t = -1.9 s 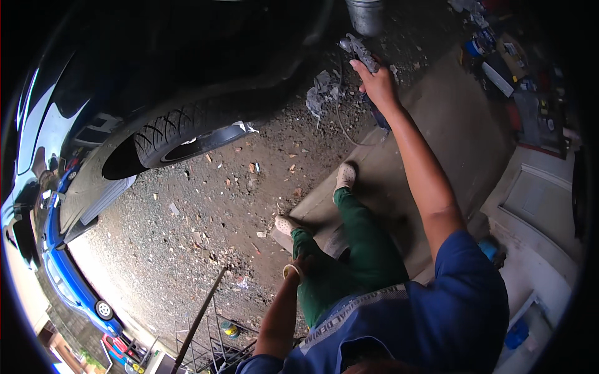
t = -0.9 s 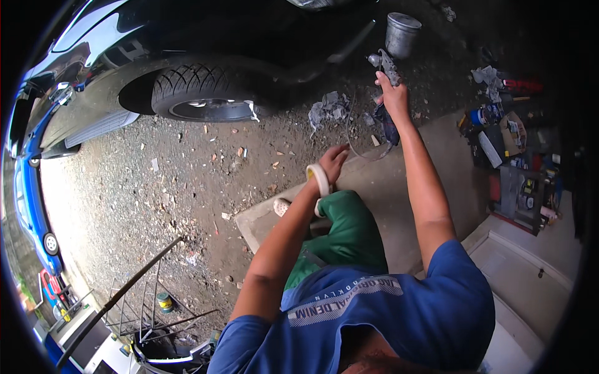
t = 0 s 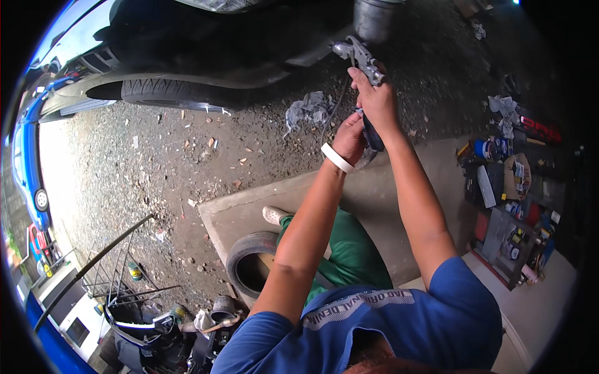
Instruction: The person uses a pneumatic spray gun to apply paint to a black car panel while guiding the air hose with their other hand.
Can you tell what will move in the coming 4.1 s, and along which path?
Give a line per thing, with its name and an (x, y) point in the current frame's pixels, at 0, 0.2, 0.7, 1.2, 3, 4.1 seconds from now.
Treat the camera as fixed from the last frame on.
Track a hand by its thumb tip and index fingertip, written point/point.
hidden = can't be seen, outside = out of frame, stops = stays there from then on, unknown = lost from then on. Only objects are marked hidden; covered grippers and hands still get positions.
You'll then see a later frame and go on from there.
silver spray gun with paint cup: (362, 58) (367, 56) (305, 60) (391, 38) (357, 78) (340, 95)
pinkish air hose: (343, 95) (333, 116) (307, 134) (337, 118) (317, 141) (333, 166)
left hand: (368, 116)/(377, 110) (367, 118)/(376, 109) (331, 117)/(337, 106) (387, 97)/(395, 95) (340, 166)/(343, 161) (328, 146)/(324, 140)
right hand: (350, 71)/(357, 73) (352, 72)/(358, 73) (299, 79)/(306, 75) (375, 46)/(376, 46) (347, 94)/(351, 92) (332, 103)/(330, 103)

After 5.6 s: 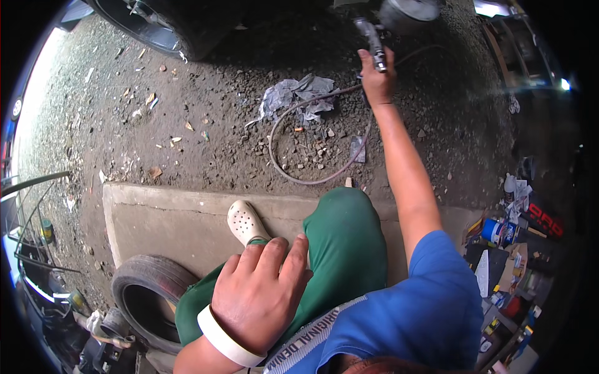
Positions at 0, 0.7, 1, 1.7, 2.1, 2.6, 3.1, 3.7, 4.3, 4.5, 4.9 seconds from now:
silver spray gun with paint cup: (373, 40) (392, 34) (442, 42) (376, 12) (382, 14) outside outside (403, 25) (402, 23) (436, 37) (459, 47)
pinkish air hose: (274, 159) (272, 153) (280, 149) (291, 156) (282, 166) (271, 185) (253, 201) (267, 173) (274, 151) (279, 150) (306, 141)
left hand: (301, 278)/(301, 240) (299, 261)/(300, 224) (299, 257)/(298, 221) (309, 247)/(308, 216) (305, 239)/(299, 214) (305, 233)/(297, 218) (309, 240)/(301, 227) (310, 239)/(303, 226) (302, 243)/(294, 230) (297, 243)/(290, 231) (284, 236)/(278, 218)
right hand: (356, 52)/(373, 48) (377, 45)/(383, 47) (428, 43)/(431, 48) (362, 29)/(364, 29) (360, 28)/(359, 23) outside outside (381, 32)/(375, 31) (384, 29)/(399, 32) (418, 38)/(423, 45) (449, 50)/(447, 48)

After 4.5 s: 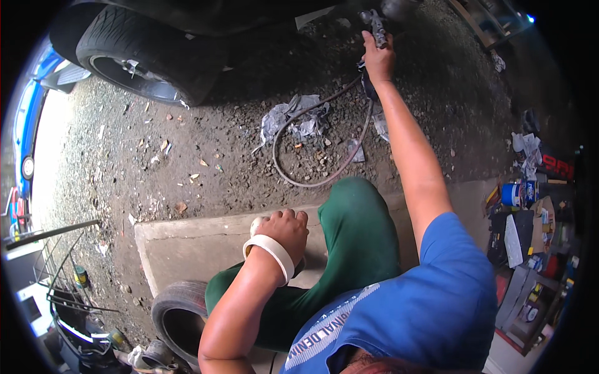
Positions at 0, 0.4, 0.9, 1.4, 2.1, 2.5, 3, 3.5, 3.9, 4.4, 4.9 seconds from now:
silver spray gun with paint cup: (377, 26) (400, 26) (411, 18) (353, 10) outside outside outside (438, 8) (410, 7) (385, 0) (379, 1)
pinkish air hose: (277, 164) (296, 150) (306, 153) (314, 156) (308, 163) (304, 170) (317, 160) (311, 157) (318, 159) stops
left hand: (301, 233)/(294, 225) (289, 230)/(283, 216) (286, 229)/(279, 212) (301, 223)/(295, 208) (302, 213)/(301, 207) (302, 211)/(300, 205) (299, 216)/(294, 206) stops
right hand: (361, 34)/(370, 38) (391, 33)/(392, 31) (399, 18)/(404, 23) (342, 26)/(349, 22) (306, 19)/outside outside outside (424, 1)/(420, 8) (390, 2)/(389, 13) outside/(361, 3) outside/(354, 0)

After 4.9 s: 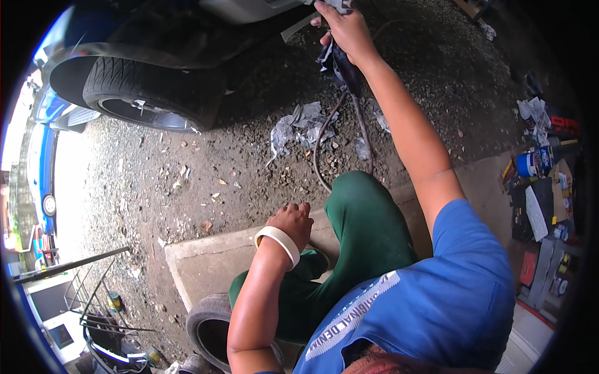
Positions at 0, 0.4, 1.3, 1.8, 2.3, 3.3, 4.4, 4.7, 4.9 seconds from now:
silver spray gun with paint cup: (339, 5) (347, 7) (384, 9) (465, 36) (553, 84) outside outside outside outside
pinkish air hose: (317, 164) (313, 162) (331, 81) (328, 50) (482, 50) outside outside outside outside
left hand: (308, 221)/(303, 210) (305, 225)/(300, 212) (326, 249)/(325, 242) (400, 226)/(402, 203) (539, 179)/(534, 177) (490, 25)/(488, 26) (465, 54)/(461, 57) (464, 25)/(462, 29) (463, 24)/(461, 29)
right hand: (320, 4)/(318, 11) (336, 9)/(348, 6) (367, 19)/(366, 13) (455, 40)/(434, 39) unknown

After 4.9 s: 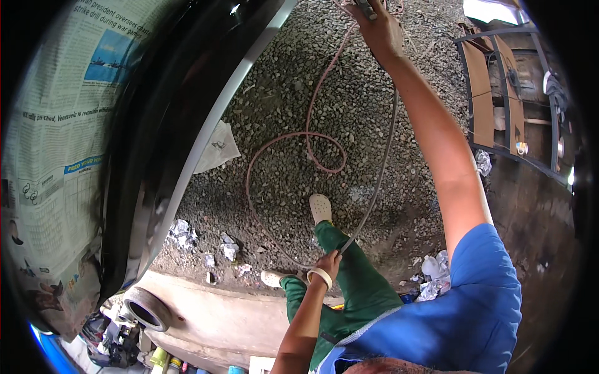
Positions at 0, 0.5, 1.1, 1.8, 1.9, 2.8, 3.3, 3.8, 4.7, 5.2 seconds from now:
silver spray gun with paint cup: (365, 7) (320, 44) (260, 146) (199, 246) (198, 251) (192, 313) (178, 305) (199, 250) (283, 103) (323, 61)
pinkish air hose: (249, 199) (244, 216) (241, 272) (237, 316) (237, 317) (232, 326) (227, 311) (244, 286) (276, 220) (275, 209)
left hand: (339, 257)/(336, 253) (320, 282)/(319, 276) (296, 308)/(295, 305) (275, 325)/(274, 323) (275, 325)/(274, 323) (277, 319)/(276, 316) (261, 296)/(261, 292) (257, 288)/(256, 285) (275, 243)/(273, 240) (277, 235)/(275, 230)
right hand: (348, 9)/outside (308, 58)/(320, 54) (247, 168)/(266, 143) (196, 259)/(204, 244) (195, 263)/(202, 248) (196, 319)/(189, 307) (183, 311)/(182, 300) (202, 257)/(205, 247) (276, 114)/(281, 112) (309, 69)/(313, 65)

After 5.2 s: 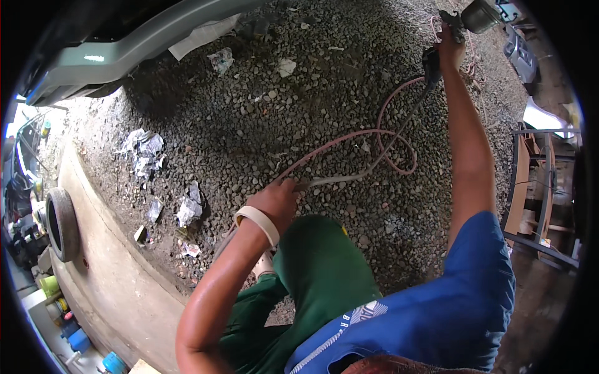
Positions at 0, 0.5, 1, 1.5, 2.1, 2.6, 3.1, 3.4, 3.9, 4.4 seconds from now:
silver spray gun with paint cup: (456, 25) (330, 38) (166, 103) (315, 44) (339, 42) (113, 119) (136, 112) (125, 101) (189, 165) (202, 179)
pinkish air hose: (314, 153) (256, 182) (221, 211) (252, 187) (230, 207) (179, 259) (188, 259) (186, 264) (179, 249) (172, 249)
left hand: (294, 195)/(292, 188) (245, 233)/(245, 229) (225, 255)/(225, 249) (264, 235)/(264, 230) (236, 255)/(238, 246) (219, 284)/(216, 278) (224, 287)/(221, 279) (239, 286)/(238, 277) (195, 295)/(189, 278) (309, 320)/(300, 288)
right hand: (442, 23)/(442, 29) (309, 52)/(322, 44) (172, 118)/(177, 97) (304, 57)/(318, 45) (322, 59)/(330, 48) (120, 143)/(121, 112) (144, 128)/(144, 106) (137, 123)/(135, 99) (199, 188)/(192, 160) (212, 202)/(204, 175)

